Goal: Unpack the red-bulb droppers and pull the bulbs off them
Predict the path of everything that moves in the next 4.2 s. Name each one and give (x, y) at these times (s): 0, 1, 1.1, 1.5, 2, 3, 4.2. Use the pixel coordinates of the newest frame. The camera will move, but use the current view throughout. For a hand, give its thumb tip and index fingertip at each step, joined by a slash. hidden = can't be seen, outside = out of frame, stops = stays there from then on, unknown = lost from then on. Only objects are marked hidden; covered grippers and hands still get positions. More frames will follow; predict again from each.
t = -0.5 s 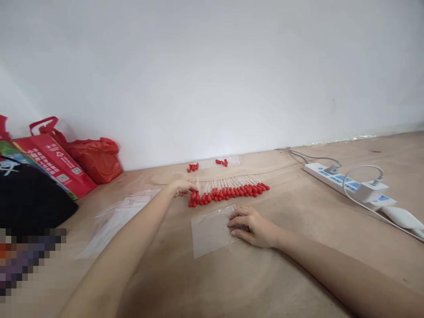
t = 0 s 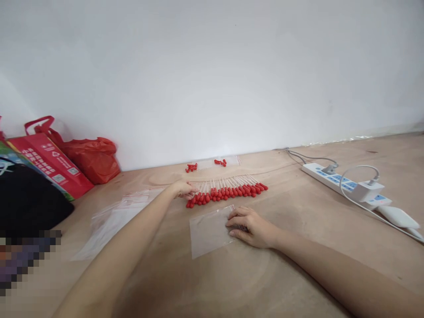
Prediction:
clear zip bag: (211, 231) (156, 208) (152, 209) (137, 216) (145, 216) stops
glass dropper: hidden hidden (172, 194) (172, 194) (172, 194) (207, 219) (214, 220)
left hand: (200, 190)/(193, 187) (159, 203)/(156, 204) unknown
right hand: (231, 236)/(226, 230) (231, 238)/(221, 225) (230, 238)/(222, 226) (230, 238)/(221, 226) (225, 231)/(219, 219) (220, 232)/(220, 194) (218, 222)/(217, 222)

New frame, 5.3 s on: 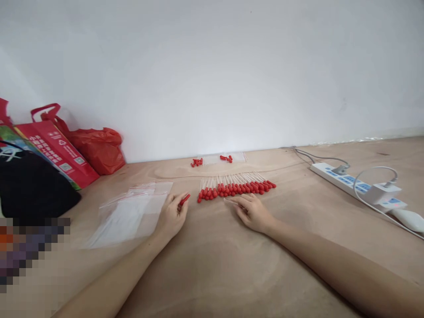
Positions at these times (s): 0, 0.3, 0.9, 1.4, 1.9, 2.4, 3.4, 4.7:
glass dropper: (231, 202) (221, 203) (217, 211) stops
glass dropper: hidden hidden (201, 191) (201, 189) (219, 196) (227, 213) (238, 210) (222, 212)
red rubber bulb: hidden hidden hidden hidden hidden hidden (203, 216) (189, 198)
left hand: (186, 202)/(189, 194) (185, 201)/(184, 200) (191, 203)/(188, 200) (202, 193)/(198, 196) (205, 210)/(204, 209) (218, 219)/(219, 214) (206, 218)/(208, 223) (192, 201)/(187, 197)
right hand: (237, 207)/(228, 201) (225, 209)/(222, 212) (215, 225)/(216, 211) (233, 222)/(232, 213) (234, 212)/(233, 189) (229, 216)/(226, 213) (240, 213)/(238, 214) (218, 227)/(215, 208)

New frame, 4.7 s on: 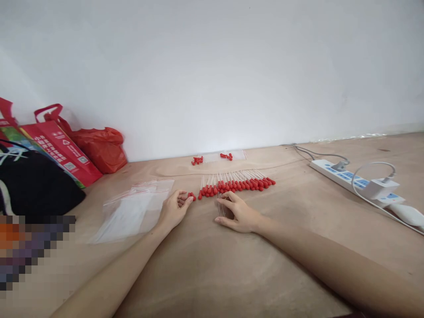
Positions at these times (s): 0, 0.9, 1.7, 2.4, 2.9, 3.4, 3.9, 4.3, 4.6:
glass dropper: (201, 189) (202, 186) (221, 201) (225, 213) (236, 202) (229, 201) (224, 209) stops
red rubber bulb: hidden hidden hidden hidden (200, 206) (183, 195) (179, 197) stops
left hand: (193, 198)/(188, 194) (207, 189)/(203, 190) (207, 205)/(207, 204) (218, 213)/(219, 215) (199, 207)/(202, 207) (185, 196)/(182, 192) (187, 196)/(185, 196) (187, 196)/(185, 196) (193, 196)/(191, 193)
right hand: (218, 222)/(215, 204) (222, 227)/(215, 208) (231, 207)/(228, 187) (229, 214)/(225, 214) (239, 205)/(236, 206) (234, 206)/(228, 205) (225, 234)/(221, 204) (220, 235)/(214, 214) (219, 231)/(216, 211)

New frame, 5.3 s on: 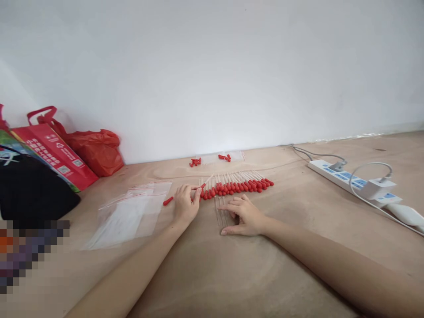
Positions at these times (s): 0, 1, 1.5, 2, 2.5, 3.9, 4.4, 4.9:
glass dropper: (207, 181) (223, 220) (231, 220) (231, 199) (227, 207) (226, 211) hidden hidden
red rubber bulb: hidden hidden (206, 222) (179, 202) (177, 203) hidden (181, 204) (181, 204)
glass dropper: hidden hidden hidden hidden (200, 189) (202, 185) (224, 213) (225, 224)
left hand: (199, 189)/(199, 191) (216, 221)/(217, 221) (204, 221)/(205, 224) (180, 201)/(180, 195) (180, 205)/(179, 198) (200, 198)/(198, 200) (213, 217)/(213, 212) (216, 225)/(214, 230)
right hand: (222, 237)/(218, 211) (227, 220)/(224, 220) (234, 218)/(232, 220) (239, 204)/(231, 200) (228, 214)/(227, 205) (236, 204)/(230, 195) (231, 216)/(227, 212) (231, 225)/(231, 225)

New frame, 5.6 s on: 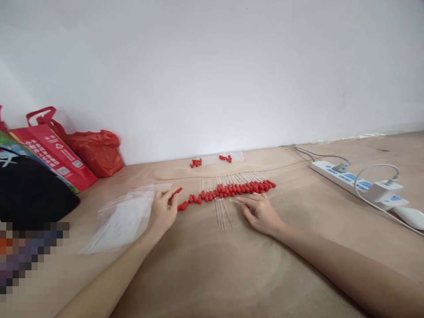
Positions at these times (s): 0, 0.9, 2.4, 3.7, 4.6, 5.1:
glass dropper: (236, 201) (229, 211) hidden hidden hidden hidden
red rubber bulb: (178, 192) (180, 203) (179, 205) hidden hidden hidden
glass dropper: hidden hidden (227, 219) (233, 209) (234, 215) hidden
glass dropper: hidden hidden hidden hidden (216, 184) (223, 211)
left hand: (178, 196)/(181, 191) (192, 198)/(188, 199) (221, 225)/(223, 216) (187, 199)/(185, 193) (224, 187)/(217, 191) (209, 216)/(209, 217)
right hand: (243, 206)/(235, 202) (235, 206)/(230, 203) (230, 221)/(225, 217) (237, 206)/(233, 205) (243, 199)/(241, 202) (236, 217)/(234, 196)

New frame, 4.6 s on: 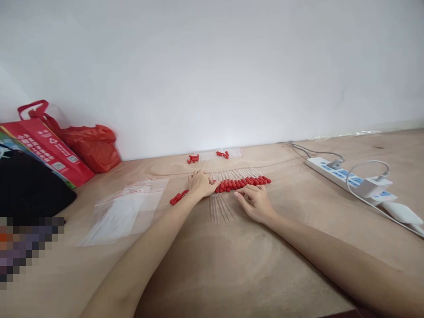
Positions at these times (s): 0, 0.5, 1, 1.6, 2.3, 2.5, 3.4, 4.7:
glass dropper: (211, 179) (217, 206) (219, 215) (231, 210) (229, 203) (228, 205) (229, 209) hidden
red rubber bulb: hidden hidden hidden (201, 216) (164, 195) (164, 196) (170, 196) (170, 196)
glass dropper: hidden hidden hidden hidden hidden hidden (213, 181) (221, 217)
left hand: (219, 182)/(213, 187) (204, 210)/(204, 211) (215, 219)/(215, 211) (202, 218)/(206, 221) (174, 194)/(171, 194) (174, 193)/(171, 194) (216, 184)/(213, 185) (213, 218)/(215, 221)
right hand: (237, 194)/(236, 197) (230, 211)/(228, 191) (226, 216)/(221, 211) (236, 211)/(234, 212) (230, 203)/(228, 201) (227, 204)/(227, 203) (242, 190)/(240, 189) (227, 218)/(222, 216)

